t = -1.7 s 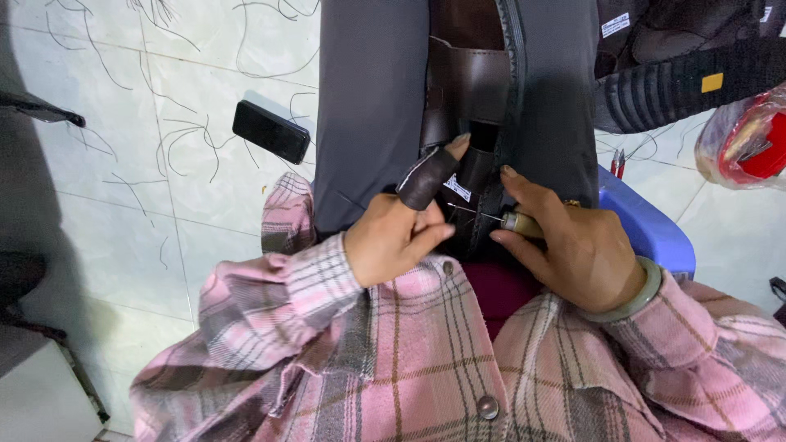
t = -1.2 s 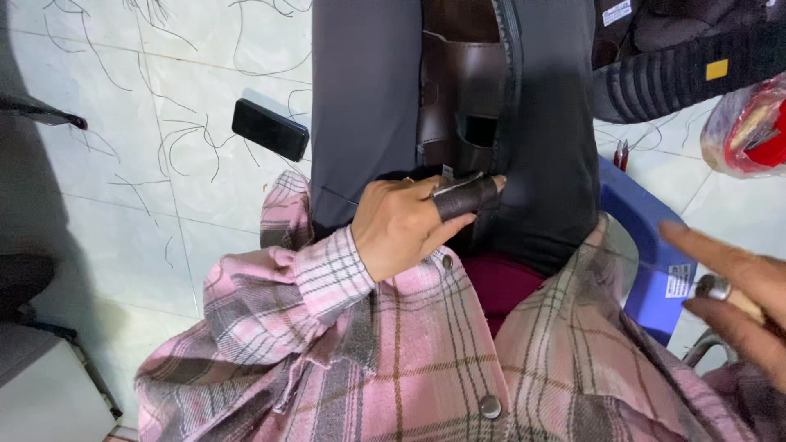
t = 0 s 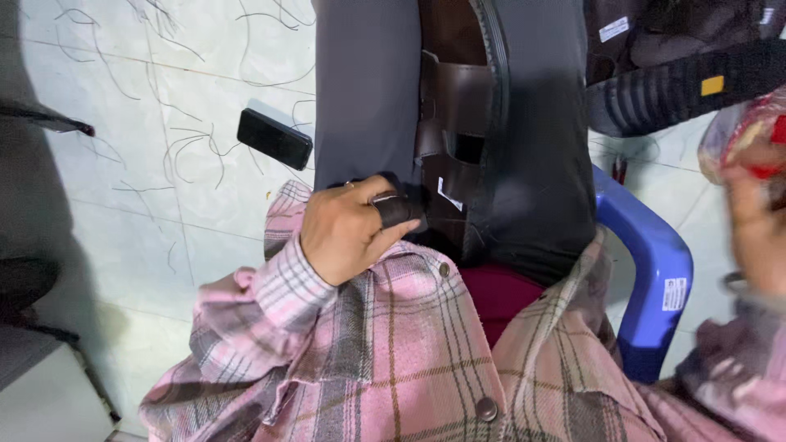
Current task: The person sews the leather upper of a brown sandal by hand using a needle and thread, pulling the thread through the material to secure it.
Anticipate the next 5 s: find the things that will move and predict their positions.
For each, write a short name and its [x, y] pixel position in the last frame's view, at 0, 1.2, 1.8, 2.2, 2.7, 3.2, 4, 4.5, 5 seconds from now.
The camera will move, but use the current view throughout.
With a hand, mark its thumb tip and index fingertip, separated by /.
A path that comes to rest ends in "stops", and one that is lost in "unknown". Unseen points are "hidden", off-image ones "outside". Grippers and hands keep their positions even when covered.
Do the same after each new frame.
wooden-handled sewing awl: hidden [515, 229] [537, 220] [520, 226] [519, 219] [563, 222] [527, 220] [519, 229] [516, 218]
black sewing thread: hidden [368, 187] [341, 166] [386, 189] [445, 218] [422, 212] [334, 187] [396, 201] [455, 214]
left hand: [418, 220]/[410, 208] [262, 156]/[242, 140] [479, 246]/[446, 190] [452, 248]/[413, 244] [430, 204]/[408, 158] [405, 205]/[401, 166] [481, 231]/[430, 198] [462, 257]/[440, 246] [452, 211]/[432, 172]

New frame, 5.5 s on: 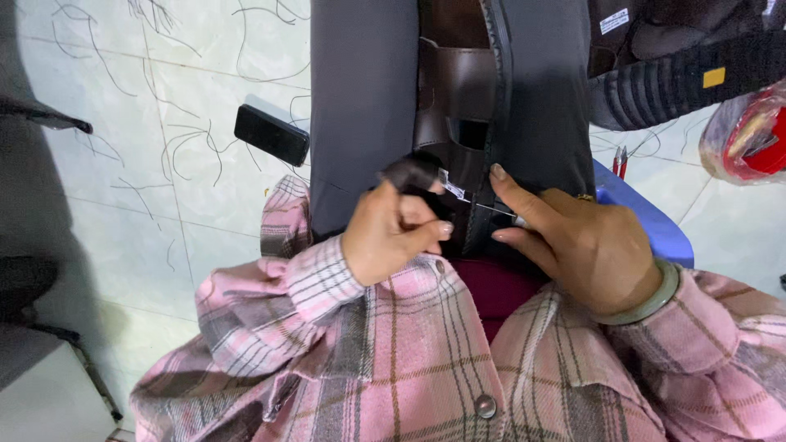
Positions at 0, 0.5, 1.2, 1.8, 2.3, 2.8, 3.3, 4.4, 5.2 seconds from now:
wooden-handled sewing awl: [522, 221] [557, 228] [585, 223] [503, 262] [542, 230] [575, 204] [577, 215] [547, 223] [530, 211]
black sewing thread: [452, 214] [459, 207] [403, 171] [478, 239] [488, 220] [376, 135] hidden [334, 164] [449, 202]
left hand: [451, 224]/[437, 187] [458, 232]/[429, 185] [386, 170]/[362, 155] [471, 292]/[480, 276] [457, 209]/[427, 206] [295, 93]/[299, 119] [396, 146]/[388, 147] [481, 233]/[433, 186] [430, 211]/[430, 208]
right hand: [501, 233]/[497, 178] [556, 237]/[518, 178] [563, 234]/[560, 228] [506, 263]/[466, 233] [682, 157]/[685, 139] [530, 208]/[539, 198] [521, 220]/[540, 221] [547, 219]/[502, 194] [505, 220]/[513, 162]

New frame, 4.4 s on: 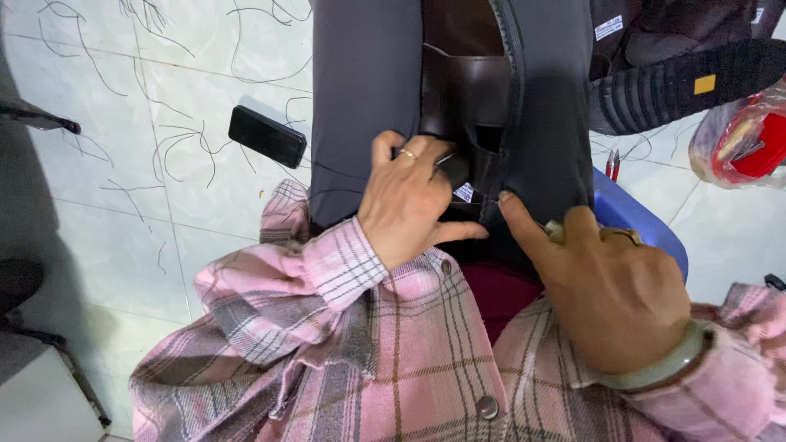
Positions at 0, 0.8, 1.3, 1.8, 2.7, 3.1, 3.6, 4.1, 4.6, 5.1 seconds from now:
brown leather sandal: [472, 118] [473, 117] [473, 117] [473, 120] [473, 120] [466, 119] [462, 113] [462, 113] [460, 119] [472, 134]
wooden-handled sewing awl: [553, 230] [535, 218] [566, 222] [557, 231] [535, 253] [711, 176] [660, 154] [599, 127] [524, 94] [587, 137]
black sewing thread: [338, 169] [456, 209] [508, 212] [524, 264] [428, 172] [504, 208] [374, 138] [395, 125] [383, 148] [374, 167]
left hand: [485, 239]/[437, 192] [440, 219]/[438, 216] [471, 227]/[470, 165] [429, 193]/[439, 182] [458, 260]/[434, 266] [440, 202]/[400, 206] [330, 106]/[316, 113] [351, 29]/[341, 84] [459, 193]/[457, 140] [346, 187]/[331, 160]
right hand: [552, 226]/[507, 201] [510, 227]/[518, 170] [579, 233]/[537, 174] [594, 286]/[570, 286] [514, 254]/[471, 218] [733, 146]/[717, 126] [535, 208]/[539, 205] [518, 199]/[554, 221] [476, 98]/[497, 8] [534, 135]/[551, 79]

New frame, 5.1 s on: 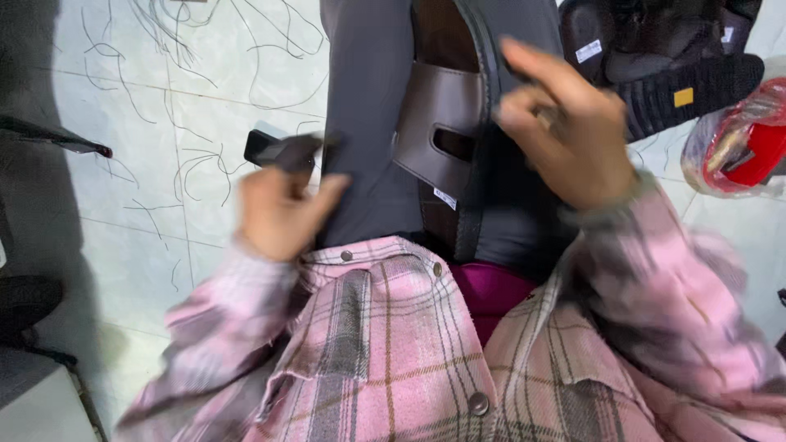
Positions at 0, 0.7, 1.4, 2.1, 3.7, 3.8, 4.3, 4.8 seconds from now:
wooden-handled sewing awl: [545, 117] [539, 180] [497, 204] [493, 193] [552, 208] [548, 208] [529, 207] [528, 230]
black sewing thread: [368, 166] [354, 184] hidden hidden [502, 196] [521, 202] hidden hidden
left hand: [339, 175]/[325, 151] [276, 176]/[244, 160] [455, 234]/[421, 192] [468, 227]/[419, 202] [454, 195]/[458, 159] [458, 193]/[460, 157] [487, 223]/[468, 138] [482, 226]/[454, 124]
right hand: [500, 119]/[508, 66] [536, 184]/[540, 135] [521, 233]/[494, 191] [497, 206]/[482, 189] [578, 230]/[524, 174] [611, 248]/[563, 188] [547, 209]/[523, 160] [514, 231]/[515, 195]

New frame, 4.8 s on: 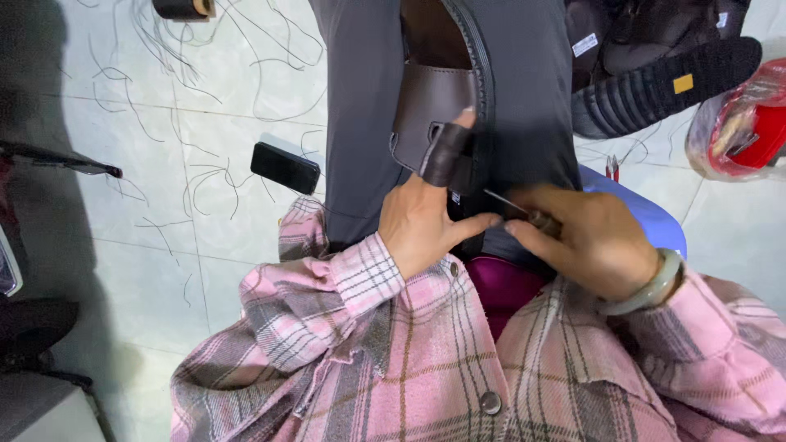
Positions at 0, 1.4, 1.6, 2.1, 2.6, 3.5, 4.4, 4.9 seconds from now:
brown leather sandal: [445, 118] [414, 133] [414, 133] [414, 133] [409, 128] [398, 123] stops
wooden-handled sewing awl: [538, 220] [533, 173] [490, 219] [470, 218] [462, 212] [448, 200] stops
black sewing thread: hidden hidden hidden [359, 209] [364, 200] [377, 181] hidden hidden
left hand: [494, 218]/[461, 117] [182, 173]/[183, 170] [396, 226]/[353, 188] [402, 249]/[376, 244] [425, 250]/[388, 244] [366, 207]/[330, 231] [372, 224]/[375, 203] [379, 216]/[376, 219]
right hand: [525, 221]/[523, 186] [523, 185]/[512, 152] [491, 232]/[467, 196] [471, 232]/[440, 200] [446, 220]/[426, 194] [436, 224]/[447, 164] [431, 220]/[424, 163] [429, 219]/[422, 163]

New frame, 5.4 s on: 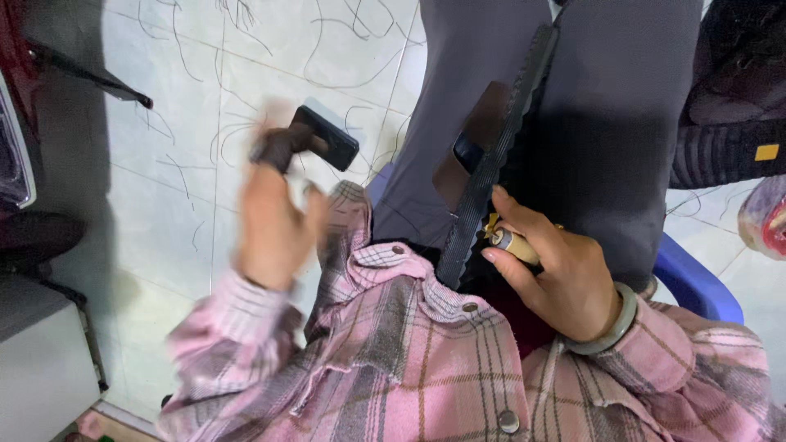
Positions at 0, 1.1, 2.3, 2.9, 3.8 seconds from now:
brown leather sandal: [491, 155] [491, 155] [488, 154] [496, 152] [525, 164]
black sewing thread: hidden [413, 233] [436, 222] hidden hidden
left hand: [313, 183]/[321, 161] [364, 244]/[370, 220] [426, 224]/[427, 183] [481, 251]/[453, 178] [516, 262]/[508, 166]
right hand: [489, 255]/[501, 197] [484, 253]/[497, 198] [487, 251]/[492, 201] [575, 280]/[570, 204] [576, 259]/[570, 228]

